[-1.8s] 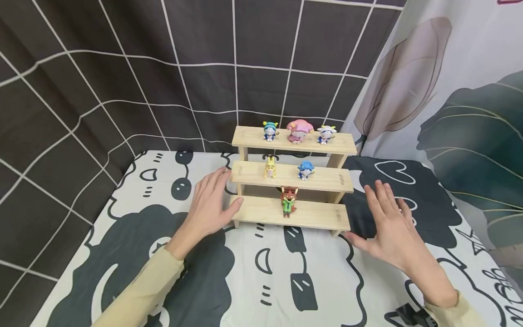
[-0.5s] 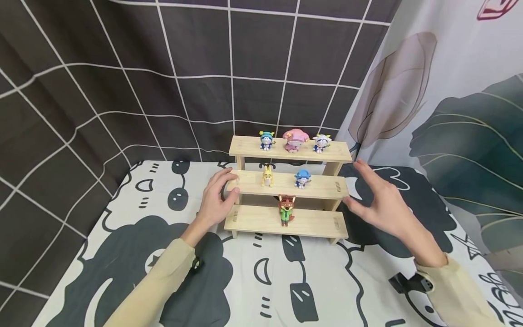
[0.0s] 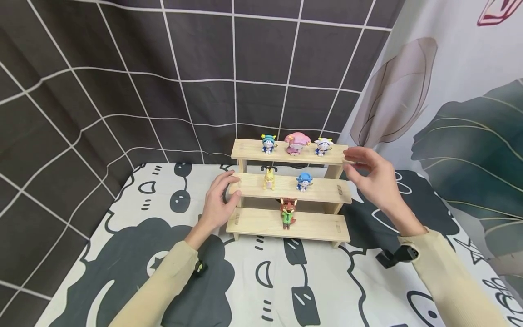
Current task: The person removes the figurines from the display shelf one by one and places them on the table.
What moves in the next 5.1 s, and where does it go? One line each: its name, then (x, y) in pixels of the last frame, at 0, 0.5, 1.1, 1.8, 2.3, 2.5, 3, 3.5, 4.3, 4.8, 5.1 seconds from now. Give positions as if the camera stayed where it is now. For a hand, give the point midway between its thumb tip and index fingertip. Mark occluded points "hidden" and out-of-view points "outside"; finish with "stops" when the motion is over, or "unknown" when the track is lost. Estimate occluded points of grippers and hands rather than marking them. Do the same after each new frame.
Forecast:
white figurine with yellow horns: (323, 146) (323, 146) (323, 146) (322, 146) (323, 146) (322, 146) (323, 147) (327, 151) (326, 162) (319, 172) (314, 181)
right hand: (350, 160) (343, 149) (337, 145) (330, 144) (330, 144) (329, 144) (329, 146) (331, 150) (331, 162) (323, 173) (318, 182)

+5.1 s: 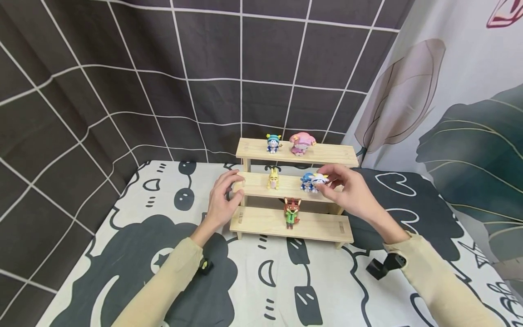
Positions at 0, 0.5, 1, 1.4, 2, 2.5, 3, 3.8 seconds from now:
white figurine with yellow horns: (319, 182) (309, 198) (299, 211) (289, 224) (273, 241) (263, 253) (253, 258) (240, 262)
right hand: (322, 182) (312, 199) (304, 213) (293, 225) (277, 243) (265, 255) (255, 261) (243, 264)

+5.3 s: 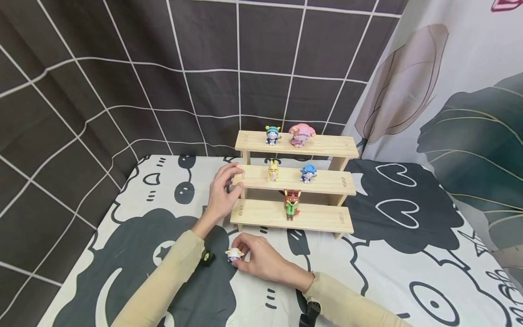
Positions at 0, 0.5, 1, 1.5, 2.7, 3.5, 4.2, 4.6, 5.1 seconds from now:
right hand: (236, 258) (237, 258) (239, 258) (252, 246) (284, 212) (300, 189) (312, 164) (313, 156) (317, 148)

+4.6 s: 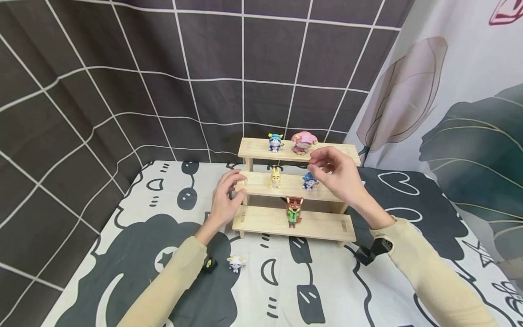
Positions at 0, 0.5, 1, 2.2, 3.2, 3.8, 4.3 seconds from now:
right hand: (315, 163) (319, 155) (322, 147) (316, 142) (309, 140) stops

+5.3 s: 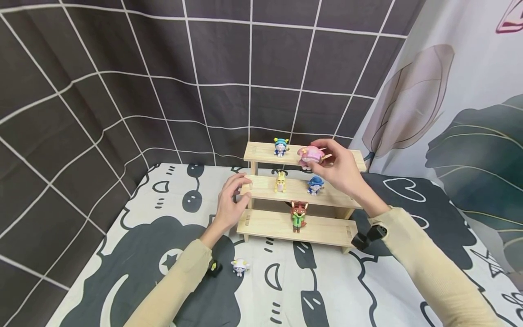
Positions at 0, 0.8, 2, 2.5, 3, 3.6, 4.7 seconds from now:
pink hooded figurine: (311, 156) (309, 162) (299, 187) (296, 203) (295, 213) (290, 223) (280, 243)
right hand: (315, 155) (312, 161) (303, 187) (298, 204) (298, 214) (292, 224) (284, 244)

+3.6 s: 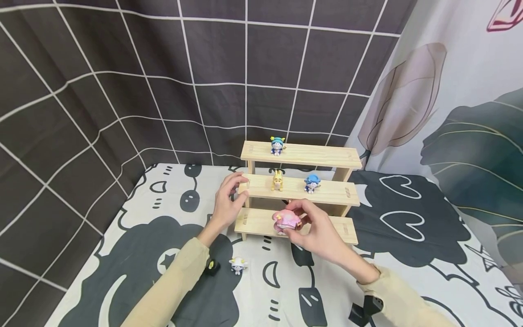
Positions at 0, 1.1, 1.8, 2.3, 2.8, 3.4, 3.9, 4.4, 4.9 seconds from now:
pink hooded figurine: (287, 221) (278, 241) (272, 251) (268, 257) (266, 258) (264, 262) stops
right hand: (289, 222) (281, 242) (275, 253) (271, 259) (269, 260) (267, 264) stops

